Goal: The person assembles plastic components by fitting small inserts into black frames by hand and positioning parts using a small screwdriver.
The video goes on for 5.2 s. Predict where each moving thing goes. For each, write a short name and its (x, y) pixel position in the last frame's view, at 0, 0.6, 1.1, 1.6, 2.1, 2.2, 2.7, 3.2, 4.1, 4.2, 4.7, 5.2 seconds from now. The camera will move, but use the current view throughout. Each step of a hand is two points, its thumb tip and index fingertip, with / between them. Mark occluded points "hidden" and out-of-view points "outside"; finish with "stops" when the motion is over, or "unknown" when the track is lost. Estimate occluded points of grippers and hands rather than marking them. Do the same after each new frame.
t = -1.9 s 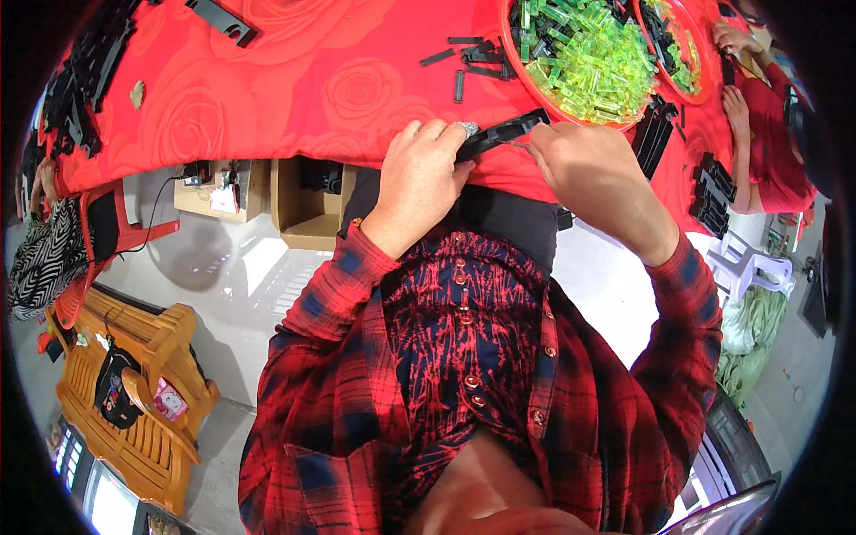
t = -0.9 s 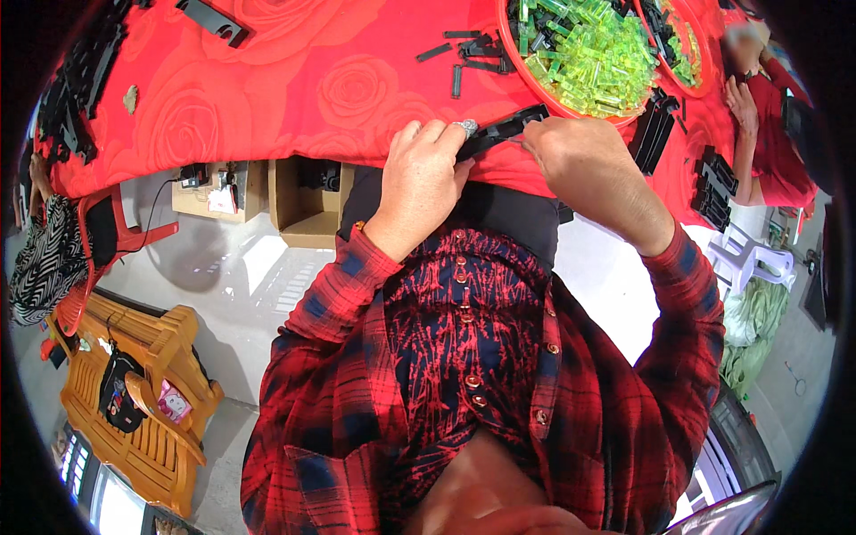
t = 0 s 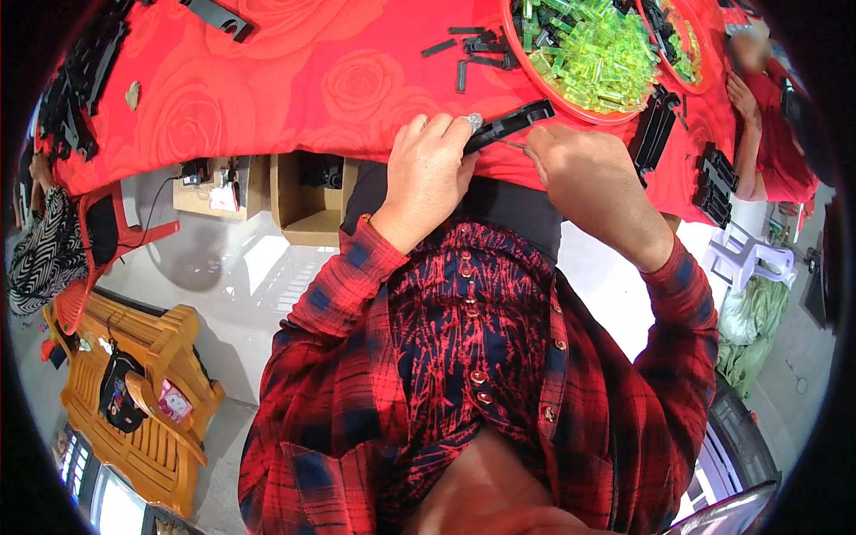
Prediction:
long black plastic frame: (481, 136) (480, 138) (480, 138) (462, 133) (486, 152) (489, 158) (492, 170) (485, 168) (480, 200) (480, 191) (442, 142) (442, 148)
small clear-handled screwdriver: (527, 148) (513, 146) (531, 103) (392, 20) (377, 64) stops
left hand: (470, 156)/(470, 132) (470, 158)/(470, 134) (471, 161)/(465, 134) (457, 157)/(441, 131) (479, 184)/(469, 138) (481, 195)/(481, 141) (466, 203)/(488, 143) (486, 173)/(473, 176) (482, 159)/(505, 191) (462, 144)/(499, 176) (415, 126)/(449, 122) (419, 132)/(448, 126)
right hand: (554, 159)/(550, 156) (533, 161)/(533, 154) (560, 119)/(560, 116) (420, 21)/(422, 16) (526, 42)/(531, 51) (534, 41)/(537, 50) (527, 40)/(531, 56) (503, 56)/(506, 62) (520, 59)/(521, 82) (516, 56)/(514, 75) (463, 173)/(455, 119) (459, 172)/(455, 127)

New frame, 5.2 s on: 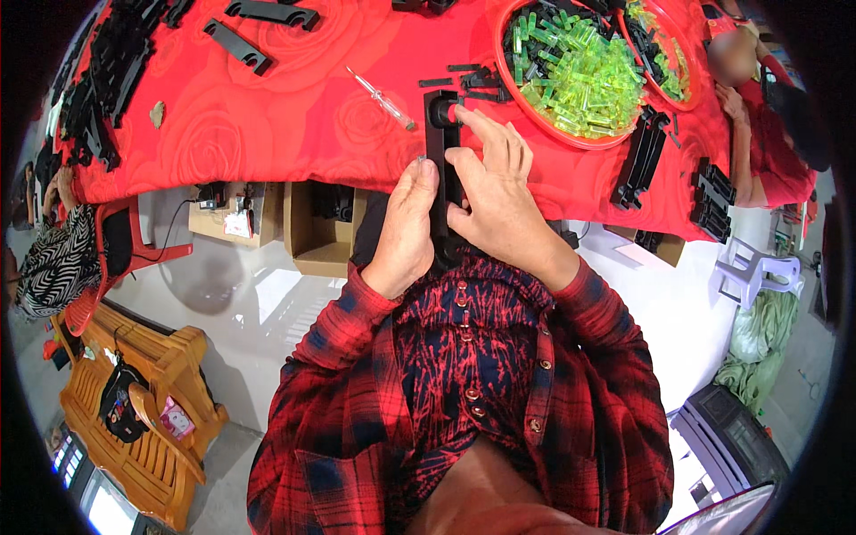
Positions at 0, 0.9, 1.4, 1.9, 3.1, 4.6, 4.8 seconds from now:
long black plastic frame: (443, 178) (443, 176) (446, 178) (459, 187) (440, 165) (433, 169) (443, 171)
left hand: (422, 163)/(448, 157) (421, 157)/(444, 160) (426, 162)/(448, 165) (446, 189)/(445, 138) (421, 154)/(448, 140) (420, 161)/(434, 142) (429, 161)/(442, 144)

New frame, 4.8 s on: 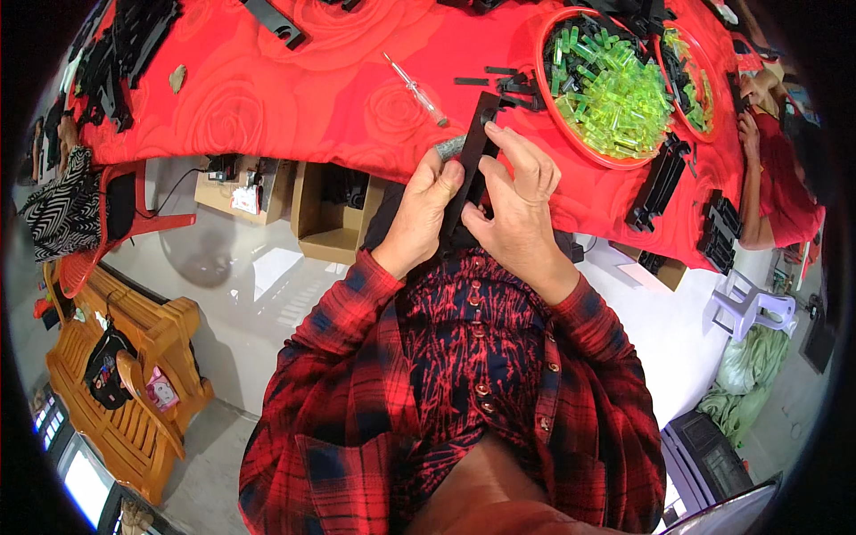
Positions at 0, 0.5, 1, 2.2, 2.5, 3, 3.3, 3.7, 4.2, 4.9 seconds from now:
long black plastic frame: (467, 170) (340, 213) hidden hidden hidden hidden hidden hidden hidden hidden
long black plastic frame: hidden hidden outside outside outside outside outside outside outside (525, 150)
left hand: (454, 159)/(468, 143) (319, 202)/(345, 193) (339, 181)/(331, 176) (344, 155)/(337, 149) (324, 194)/(320, 195) (279, 40)/(277, 27) outside outside (325, 32)/(319, 11) (509, 199)/(504, 174)
right hand: (478, 204)/(481, 168) (491, 167)/(490, 129) (508, 142)/(502, 126) (513, 151)/(504, 134) (510, 145)/(500, 133) (509, 139)/(502, 128) (507, 142)/(501, 128) (504, 142)/(499, 129) (503, 140)/(497, 128) (537, 118)/(533, 120)

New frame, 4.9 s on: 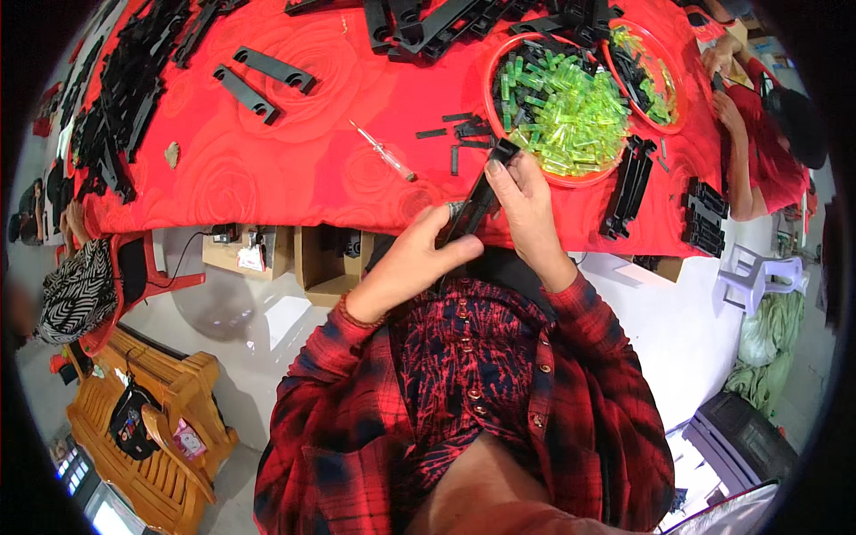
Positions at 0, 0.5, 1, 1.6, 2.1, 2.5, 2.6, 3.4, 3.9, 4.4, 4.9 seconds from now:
long black plastic frame: (475, 203) (444, 168) (448, 165) (450, 168) (449, 170) (448, 171) (450, 172) (450, 175) (447, 173) (443, 170) (428, 166)
left hand: (478, 240)/(474, 216) (419, 158)/(459, 170) (431, 157)/(461, 158) (436, 163)/(462, 155) (440, 166)/(463, 150) (443, 164)/(466, 150) (444, 167)/(463, 149) (448, 171)/(465, 148) (447, 170)/(461, 148) (442, 165)/(460, 145) (412, 155)/(454, 155)
right hand: (493, 161)/(493, 161) (562, 129)/(558, 113) (544, 133)/(538, 123) (517, 134)/(502, 112) (485, 164)/(472, 150) (473, 155)/(475, 143) (464, 159)/(467, 147) (459, 161)/(460, 155) (465, 168)/(457, 153) (454, 174)/(476, 139) (439, 160)/(446, 167)

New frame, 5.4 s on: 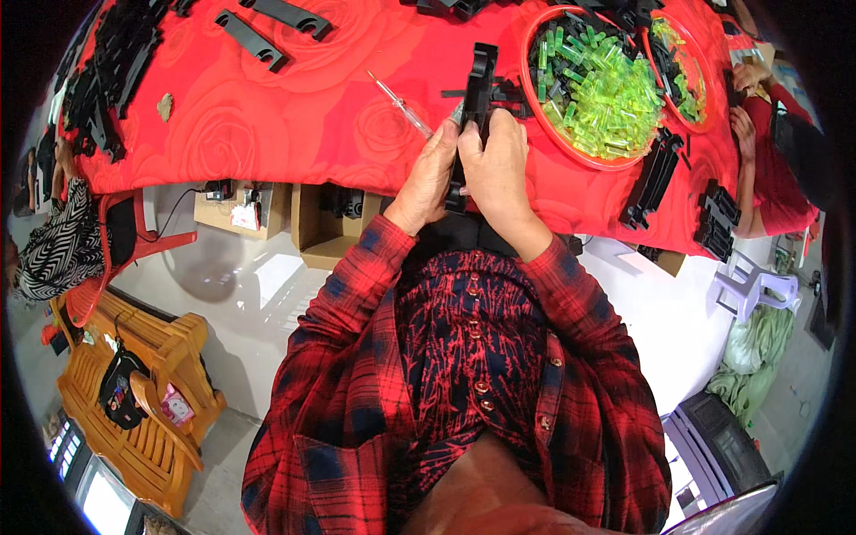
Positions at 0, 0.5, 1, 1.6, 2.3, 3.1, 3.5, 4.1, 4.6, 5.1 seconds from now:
long black plastic frame: (469, 128) (472, 130) (486, 137) (476, 146) (494, 162) (494, 166) (492, 163) (487, 164) (499, 167) (497, 183)
small green translucent vial: hidden hidden hidden (476, 143) (491, 161) (493, 164) (487, 163) (484, 161) hidden hidden
left hand: (444, 113)/(477, 111) (447, 119)/(483, 123) (464, 127)/(496, 128) (453, 128)/(492, 137) (467, 135)/(508, 167) (462, 141)/(517, 153) (458, 142)/(512, 166) (455, 145)/(506, 156) (467, 150)/(506, 152) (471, 196)/(473, 157)
right hand: (465, 127)/(482, 131) (465, 150)/(472, 132) (476, 141)/(483, 140) (524, 151)/(513, 133) (558, 150)/(536, 139) (555, 152)/(534, 141) (556, 156)/(535, 143) (519, 165)/(510, 142) (495, 165)/(498, 149) (493, 189)/(493, 180)

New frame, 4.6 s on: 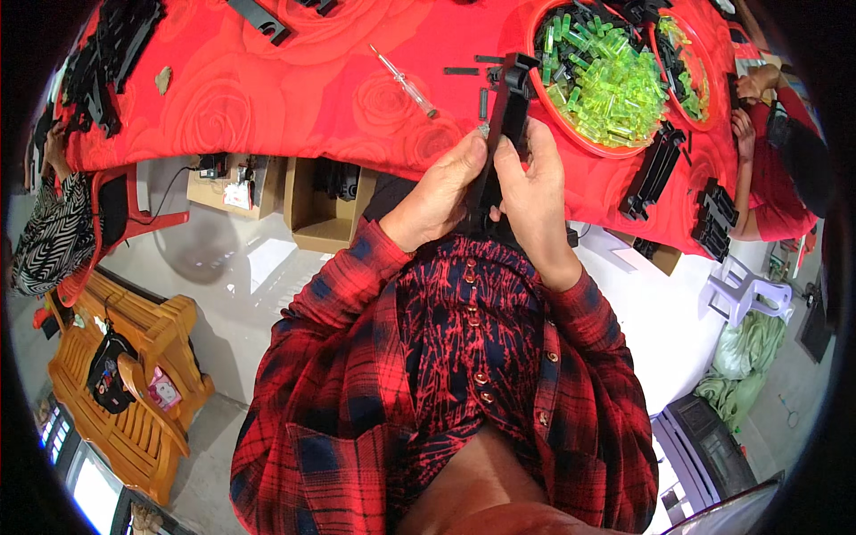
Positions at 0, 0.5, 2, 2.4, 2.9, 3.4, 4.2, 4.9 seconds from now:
long black plastic frame: (500, 144) (497, 161) (461, 146) (476, 146) stops
small black plastic strip: (483, 103) (483, 103) (509, 129) (520, 132) (513, 137) (497, 160) (507, 154) (500, 140)
left hand: (469, 125)/(508, 131) (471, 172)/(474, 134) (447, 136)/(465, 143) (454, 128)/(483, 160) stops
right hand: (497, 141)/(500, 126) (494, 166)/(494, 158) (509, 119)/(504, 114) (533, 117)/(527, 115) (530, 122)/(516, 116) (506, 157)/(491, 136) (515, 145)/(506, 139) (508, 147)/(502, 135)

